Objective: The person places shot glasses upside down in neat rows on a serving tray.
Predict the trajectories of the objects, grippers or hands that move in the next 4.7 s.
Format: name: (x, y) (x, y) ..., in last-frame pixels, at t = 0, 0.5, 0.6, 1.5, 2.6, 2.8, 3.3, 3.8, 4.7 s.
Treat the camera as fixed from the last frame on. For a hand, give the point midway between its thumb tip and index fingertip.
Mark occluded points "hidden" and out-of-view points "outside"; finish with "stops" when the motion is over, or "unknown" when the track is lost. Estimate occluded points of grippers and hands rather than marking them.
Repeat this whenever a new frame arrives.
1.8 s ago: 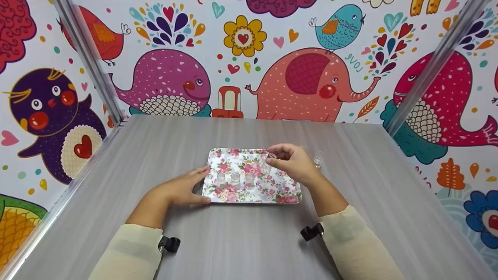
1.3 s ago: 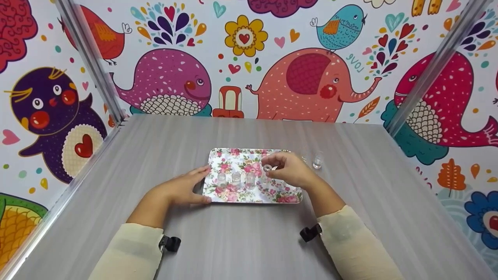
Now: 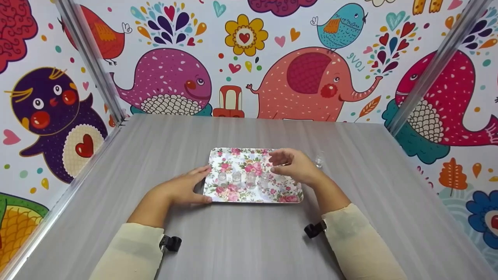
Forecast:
clear shot glass: (319, 161) (319, 161) (319, 161) (319, 161) (319, 160) (320, 160) (319, 161) (322, 157) (314, 142)
right hand: (270, 166) (289, 155) (293, 153) (319, 143) (317, 162) (315, 164) (316, 166) (319, 160) (308, 149)

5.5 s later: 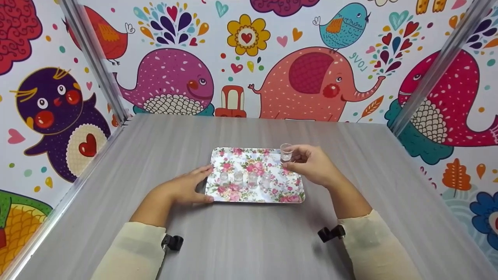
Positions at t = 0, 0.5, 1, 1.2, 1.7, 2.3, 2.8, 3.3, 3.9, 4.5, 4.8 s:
clear shot glass: (286, 152) (283, 149) (286, 155) (285, 157) (282, 165) (279, 178) stops
right hand: (283, 163) (284, 159) (285, 158) (284, 159) (278, 166) (276, 178) (286, 163) (303, 151) (309, 153) (305, 161) (303, 165)

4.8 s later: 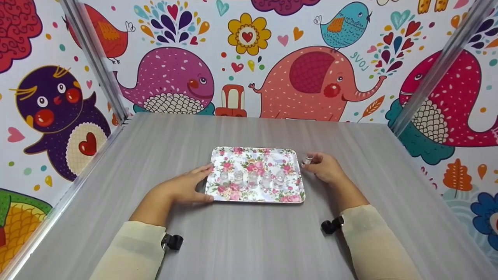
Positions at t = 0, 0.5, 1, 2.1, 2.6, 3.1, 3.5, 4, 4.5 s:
clear shot glass: (307, 160) (307, 160) (306, 155) (301, 155) (300, 158) (297, 167) (293, 176) stops
right hand: (304, 164) (304, 166) (303, 162) (300, 166) (301, 162) (295, 168) (291, 177) (289, 180) (294, 174)

